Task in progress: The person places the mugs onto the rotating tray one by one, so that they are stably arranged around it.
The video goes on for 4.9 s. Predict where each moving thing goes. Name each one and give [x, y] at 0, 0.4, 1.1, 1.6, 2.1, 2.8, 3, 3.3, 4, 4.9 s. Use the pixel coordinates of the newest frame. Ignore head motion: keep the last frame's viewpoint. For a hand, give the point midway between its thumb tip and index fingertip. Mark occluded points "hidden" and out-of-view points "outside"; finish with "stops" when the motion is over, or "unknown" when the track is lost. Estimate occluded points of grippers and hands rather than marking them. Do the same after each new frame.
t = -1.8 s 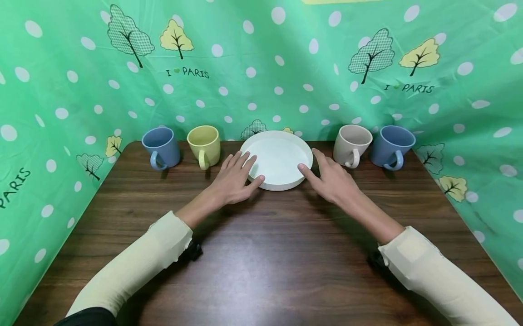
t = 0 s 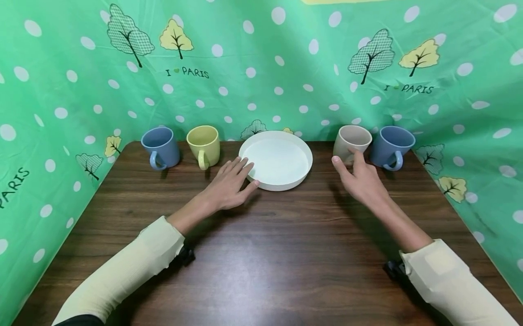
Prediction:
beige mug: [352, 143] [352, 143] [352, 143] [352, 145] [352, 144] [351, 144] [352, 144] [352, 145] [350, 145] [338, 145]
right hand: [352, 150] [360, 152] [362, 150] [366, 153] [360, 159] [356, 158] [357, 157] [357, 158] [359, 160] [355, 162]

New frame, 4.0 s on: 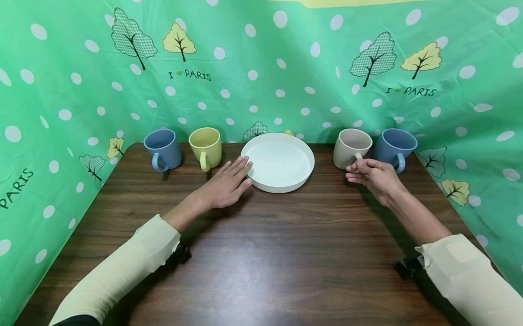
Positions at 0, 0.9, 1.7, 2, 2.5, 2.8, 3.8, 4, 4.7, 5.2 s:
beige mug: [352, 148] [340, 148] [331, 141] [325, 141] [314, 142] [309, 143] [289, 157] [285, 159] [277, 163] [273, 163]
right hand: [361, 162] [357, 165] [351, 157] [346, 157] [336, 158] [331, 159] [311, 174] [309, 177] [302, 180] [297, 182]

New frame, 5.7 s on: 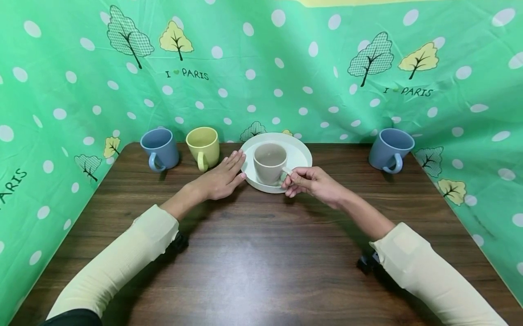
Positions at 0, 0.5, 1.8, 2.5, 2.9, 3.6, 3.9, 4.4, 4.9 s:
left hand: [253, 165] [252, 165] [245, 166] [246, 173] [249, 177] [256, 186] [259, 189] [264, 193] [267, 194]
right hand: [295, 182] [299, 178] [343, 162] [370, 156] [378, 154] [395, 153] [397, 155] [405, 158] [413, 157]

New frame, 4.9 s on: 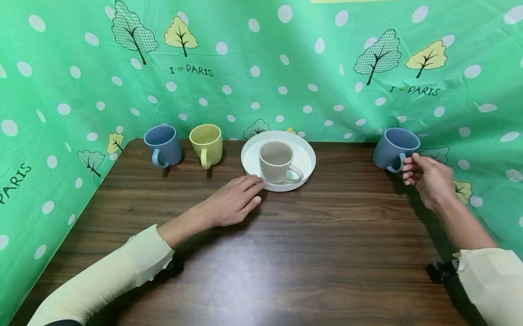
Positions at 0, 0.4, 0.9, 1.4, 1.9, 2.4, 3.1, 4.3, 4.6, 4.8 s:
blue mug: [396, 149] [396, 149] [396, 149] [396, 149] [396, 149] [394, 150] [388, 147] [364, 145] [361, 144] [358, 143]

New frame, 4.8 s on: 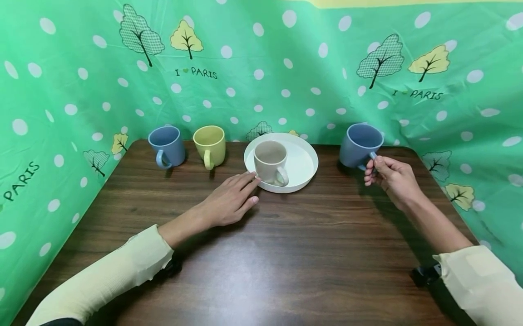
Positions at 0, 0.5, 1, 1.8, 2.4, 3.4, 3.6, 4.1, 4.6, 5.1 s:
blue mug: [360, 146] [355, 143] [346, 141] [328, 143] [320, 146] [303, 155] [302, 156] [296, 160] stops
left hand: [266, 189] [264, 188] [262, 186] [259, 182] [259, 180] [256, 176] stops
right hand: [380, 164] [374, 161] [366, 159] [352, 161] [345, 163] [333, 166] [332, 167] [331, 167] [331, 165] [325, 161]

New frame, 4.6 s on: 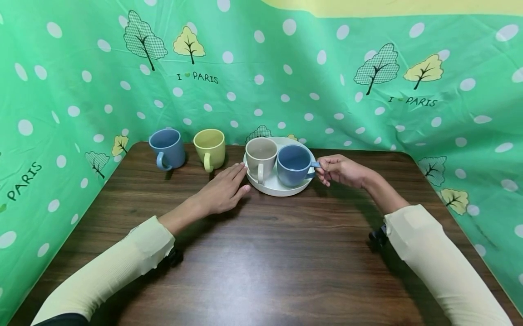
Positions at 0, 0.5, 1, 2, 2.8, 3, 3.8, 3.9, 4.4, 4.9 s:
left hand: [256, 177] [255, 177] [255, 178] [255, 175] [254, 176] [254, 179] [254, 177] [254, 176] [246, 175] [238, 173]
right hand: [329, 168] [323, 164] [322, 165] [317, 167] [318, 163] [321, 159] [326, 152] [326, 152] [322, 151] [320, 150]

